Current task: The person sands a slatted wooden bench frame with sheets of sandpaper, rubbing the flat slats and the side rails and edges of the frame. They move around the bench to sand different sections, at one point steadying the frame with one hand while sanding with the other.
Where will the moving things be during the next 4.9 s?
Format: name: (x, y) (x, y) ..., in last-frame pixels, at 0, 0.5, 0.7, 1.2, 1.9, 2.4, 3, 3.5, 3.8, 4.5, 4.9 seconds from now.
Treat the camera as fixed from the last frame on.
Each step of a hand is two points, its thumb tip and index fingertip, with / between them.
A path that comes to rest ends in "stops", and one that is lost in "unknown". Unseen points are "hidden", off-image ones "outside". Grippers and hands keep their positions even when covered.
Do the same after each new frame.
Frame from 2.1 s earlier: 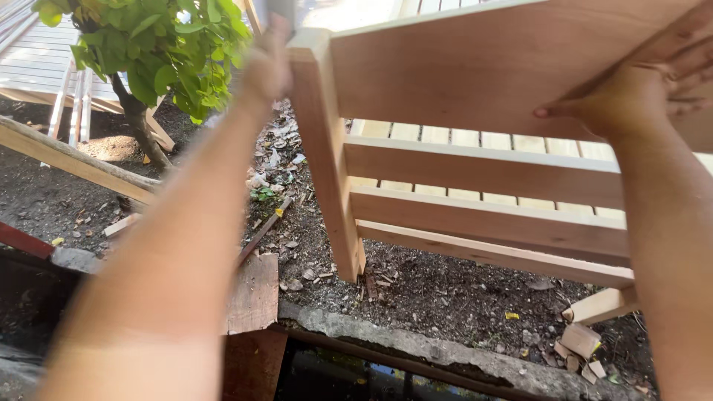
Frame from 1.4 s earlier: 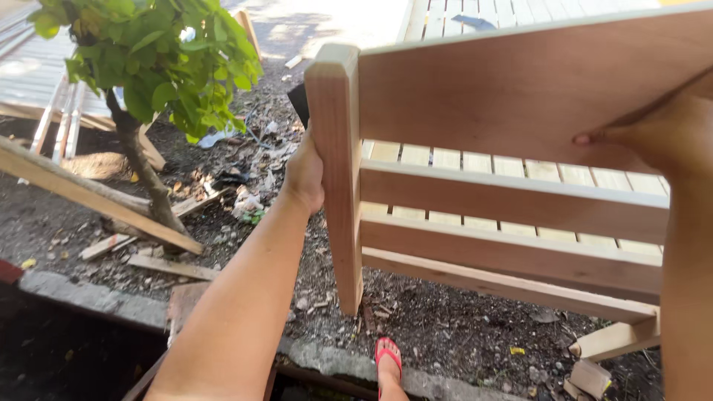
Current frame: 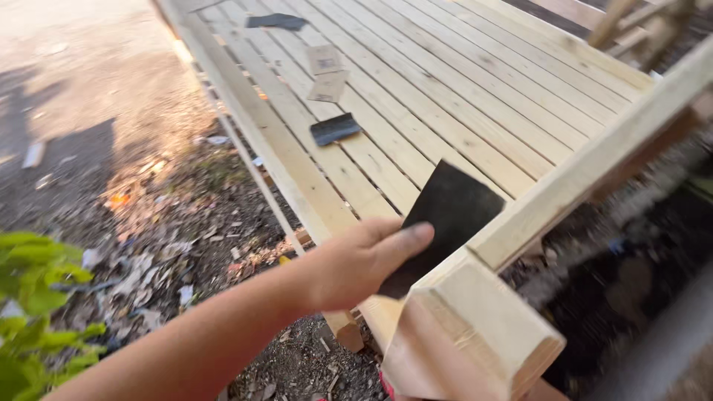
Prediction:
small sandpaper piece, black with tan printed backing: (443, 223) (453, 270) (432, 304) (378, 314) (344, 267) (342, 262) (331, 238) (396, 337) (359, 291) (362, 299) (388, 311)
left hand: (424, 231)/(428, 264) (430, 272)/(453, 264) (409, 299)/(422, 299) (355, 308)/(390, 321) (335, 288)/(368, 312) (327, 287)/(358, 308) (316, 265)/(339, 280) (371, 339)/(404, 379) (345, 294)/(383, 289) (361, 304)/(386, 291) (394, 363)/(414, 356)
right hand: (466, 313)/(427, 286) (550, 385)/(508, 329) (565, 374)/(536, 327) outside outside outside (366, 382)/(382, 375) outside (391, 351)/(413, 373) (377, 324)/(406, 337) (397, 350)/(428, 353)

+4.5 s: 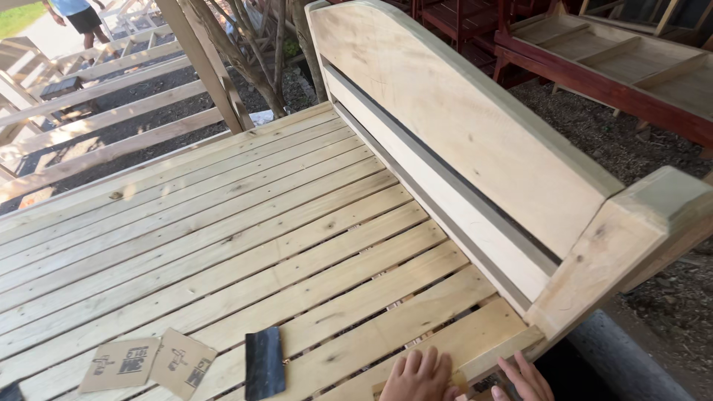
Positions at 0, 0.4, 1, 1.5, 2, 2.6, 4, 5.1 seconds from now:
small sandpaper piece, black with tan printed backing: (455, 381) (464, 354) outside (428, 386) (495, 350) outside outside outside
left hand: (461, 383)/(448, 351) (519, 357)/(507, 336) outside (464, 384)/(443, 380) (538, 343)/(518, 333) outside outside outside
right hand: (482, 368)/(491, 340) (518, 346)/(515, 317) (476, 368)/(480, 334) (529, 389)/(521, 355) (548, 362)/(541, 334) (374, 385)/(365, 364) outside/(306, 385) outside/(306, 387)

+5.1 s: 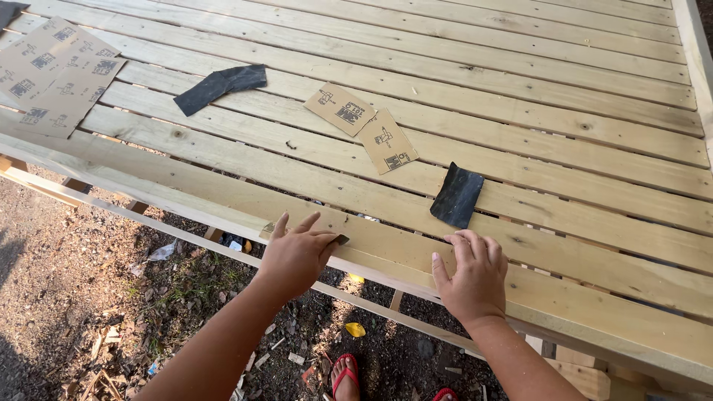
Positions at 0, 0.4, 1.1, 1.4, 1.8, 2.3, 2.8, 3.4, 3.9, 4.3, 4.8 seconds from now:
small sandpaper piece, black with tan printed backing: (301, 235) (299, 236) (328, 240) (246, 224) (467, 293) (616, 335) (368, 255) (238, 220) (340, 252) (322, 249) (114, 178)
left hand: (357, 252)/(360, 248) (364, 250)/(366, 249) (343, 258)/(360, 247) (287, 221)/(294, 205) (503, 327)/(524, 297) (656, 393)/(683, 366) (394, 284)/(414, 263) (271, 231)/(293, 210) (384, 280)/(382, 262) (361, 271)/(346, 253) (158, 198)/(151, 186)
right hand: (436, 258)/(448, 239) (436, 257)/(448, 238) (457, 251)/(460, 232) (531, 269)/(533, 253) (644, 306)/(653, 289) (699, 335)/(710, 313) (466, 252)/(485, 223) (397, 228)/(417, 209) (413, 230)/(425, 215) (390, 215)/(404, 204) (346, 206)/(372, 196)

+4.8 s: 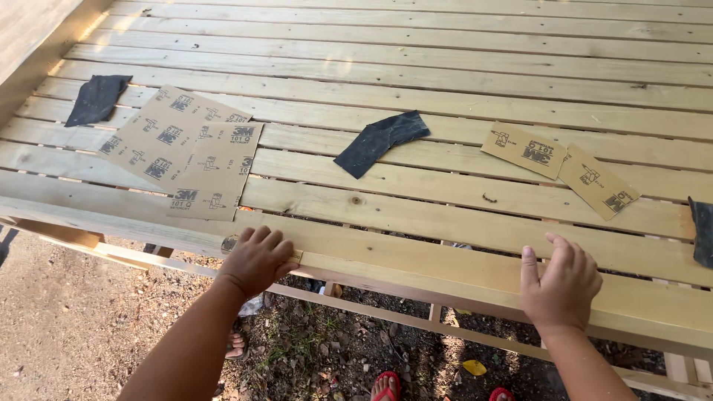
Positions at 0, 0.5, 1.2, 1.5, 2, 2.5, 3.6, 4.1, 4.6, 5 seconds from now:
small sandpaper piece, black with tan printed backing: (256, 251) (434, 281) (261, 248) (216, 245) (322, 260) (275, 255) (280, 261) (216, 256) (241, 260) (250, 266)
left hand: (303, 265)/(290, 252) (493, 305)/(480, 269) (320, 250)/(313, 219) (271, 266)/(276, 233) (363, 272)/(369, 257) (318, 258)/(323, 247) (333, 262)/(337, 247) (287, 247)/(292, 238) (291, 246)/(292, 241) (299, 254)/(301, 250)
right hand: (526, 252)/(551, 236) (538, 251)/(567, 238) (533, 250)/(565, 236) stops

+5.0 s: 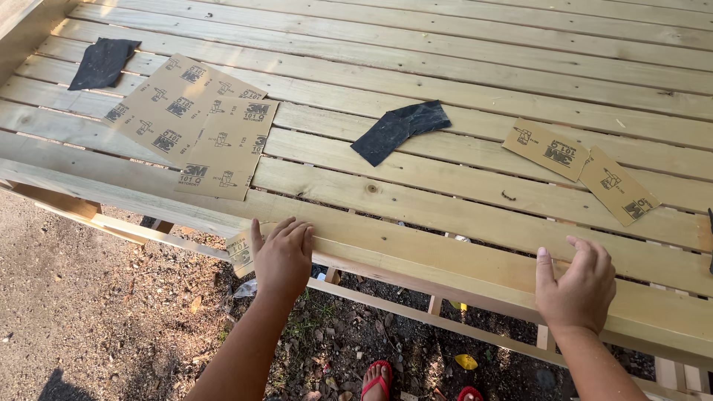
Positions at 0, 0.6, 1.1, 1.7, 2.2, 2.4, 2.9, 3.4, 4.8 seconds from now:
small sandpaper piece, black with tan printed backing: (256, 248) (375, 255) (291, 250) (373, 260) (394, 260) (482, 285) outside outside outside
left hand: (307, 239)/(308, 235) (416, 277)/(423, 258) (333, 245)/(339, 226) (402, 292)/(423, 270) (432, 295)/(458, 265) (529, 322)/(554, 287) outside outside outside
right hand: (542, 254)/(573, 240) (546, 254)/(577, 243) (544, 255)/(569, 244) (599, 315)/(622, 301) (614, 346)/(639, 335) (641, 346)/(666, 335) outside outside outside

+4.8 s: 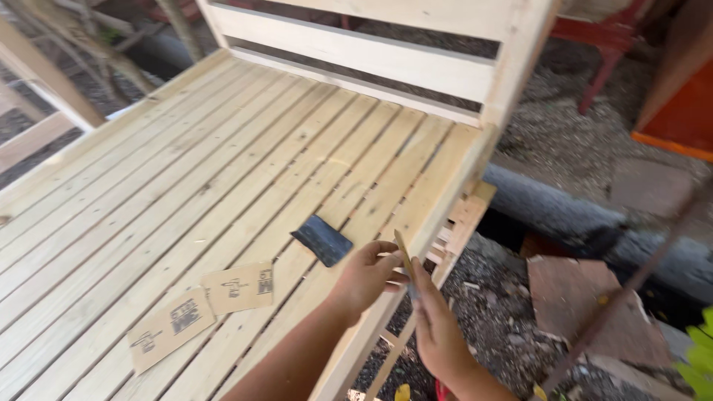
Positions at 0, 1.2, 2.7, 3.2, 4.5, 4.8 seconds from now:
small sandpaper piece, black with tan printed backing: (405, 263) (481, 171) (459, 205) (453, 195) (485, 182) (488, 183)
left hand: (396, 254)/(396, 249) (417, 199)/(405, 185) (421, 226)/(421, 216) (392, 251)/(393, 235) (414, 202)/(402, 188) (459, 174)/(439, 158)
right hand: (414, 300)/(419, 259) (476, 175)/(465, 175) (449, 198)/(457, 192) (422, 208)/(445, 186) (494, 158)/(485, 163) (491, 159)/(481, 163)

